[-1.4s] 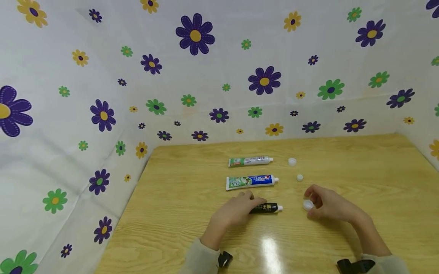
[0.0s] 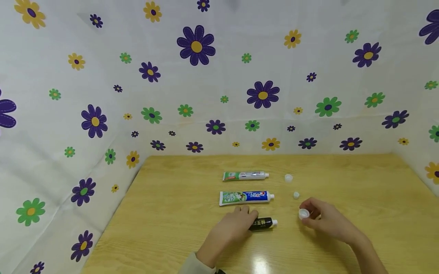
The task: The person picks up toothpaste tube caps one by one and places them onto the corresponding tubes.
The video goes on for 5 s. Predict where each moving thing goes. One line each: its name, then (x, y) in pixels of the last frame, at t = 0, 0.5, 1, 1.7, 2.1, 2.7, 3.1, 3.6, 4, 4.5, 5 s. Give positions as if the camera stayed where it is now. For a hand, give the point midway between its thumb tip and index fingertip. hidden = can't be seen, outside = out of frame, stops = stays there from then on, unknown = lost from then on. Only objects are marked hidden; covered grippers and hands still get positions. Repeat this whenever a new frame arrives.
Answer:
black toothpaste tube: (252, 225) (249, 215) (236, 200) (236, 185) (242, 188) (242, 190) (251, 191) stops
large white cap: (303, 214) (303, 207) (299, 198) (292, 174) (294, 176) (280, 179) (281, 178) (277, 179) (279, 182) stops
left hand: (245, 219) (245, 210) (234, 195) (234, 180) (238, 185) (241, 187) (249, 189) stops
right hand: (287, 210) (289, 204) (285, 193) (280, 168) (283, 171) (271, 176) (272, 177) stops

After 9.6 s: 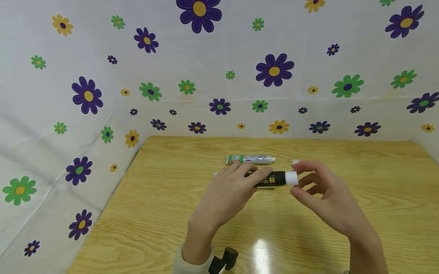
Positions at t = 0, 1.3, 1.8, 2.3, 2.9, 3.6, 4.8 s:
large white cap: (292, 178) (292, 179) (291, 180) (291, 179) (291, 179) (292, 180) (297, 171)

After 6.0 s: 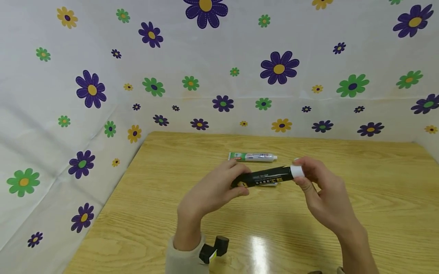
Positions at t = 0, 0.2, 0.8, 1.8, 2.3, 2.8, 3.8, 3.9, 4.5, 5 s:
black toothpaste tube: (261, 178) (263, 179) (262, 183) (271, 184) (270, 198) (270, 204) stops
large white cap: (297, 172) (303, 172) (300, 175) (306, 184) (301, 201) (299, 207) stops
left hand: (242, 181) (238, 186) (235, 194) (248, 185) (247, 196) (246, 201) (246, 192) (245, 187) (242, 171) (240, 170)
right hand: (283, 169) (285, 168) (285, 173) (291, 182) (285, 200) (285, 206) (287, 198) (288, 192) (298, 173) (297, 173)

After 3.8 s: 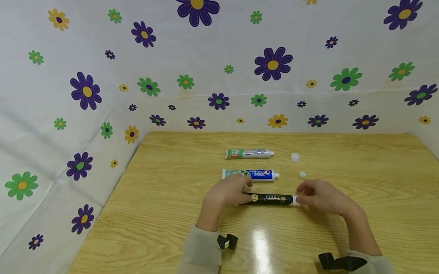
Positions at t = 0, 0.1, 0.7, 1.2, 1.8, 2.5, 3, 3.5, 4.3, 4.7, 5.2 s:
blue Crest toothpaste tube: (250, 175) (250, 175) (250, 175) (250, 175) (253, 175) (252, 177) (251, 175) (251, 159) (251, 157) (247, 156) (244, 155)
small white cap: (303, 174) (303, 174) (303, 174) (303, 174) (303, 175) (302, 176) (300, 168) (300, 157) (300, 158) (297, 161) (293, 164)
left hand: (243, 189) (242, 184) (239, 168) (238, 167) (242, 171) (245, 175) (245, 175) (242, 163) (245, 161) (245, 161) (248, 164)
right hand: (284, 193) (284, 187) (294, 168) (294, 168) (291, 172) (288, 174) (286, 167) (286, 157) (287, 158) (282, 161) (280, 163)

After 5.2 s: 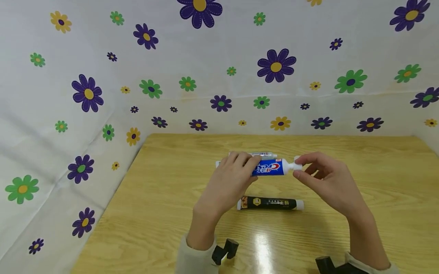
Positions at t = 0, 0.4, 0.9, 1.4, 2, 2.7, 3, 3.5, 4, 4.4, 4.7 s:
right hand: (284, 166) (284, 166) (285, 166) (285, 166) (285, 166) (285, 160) (282, 165) (284, 168) (286, 157) (283, 166) (283, 167)

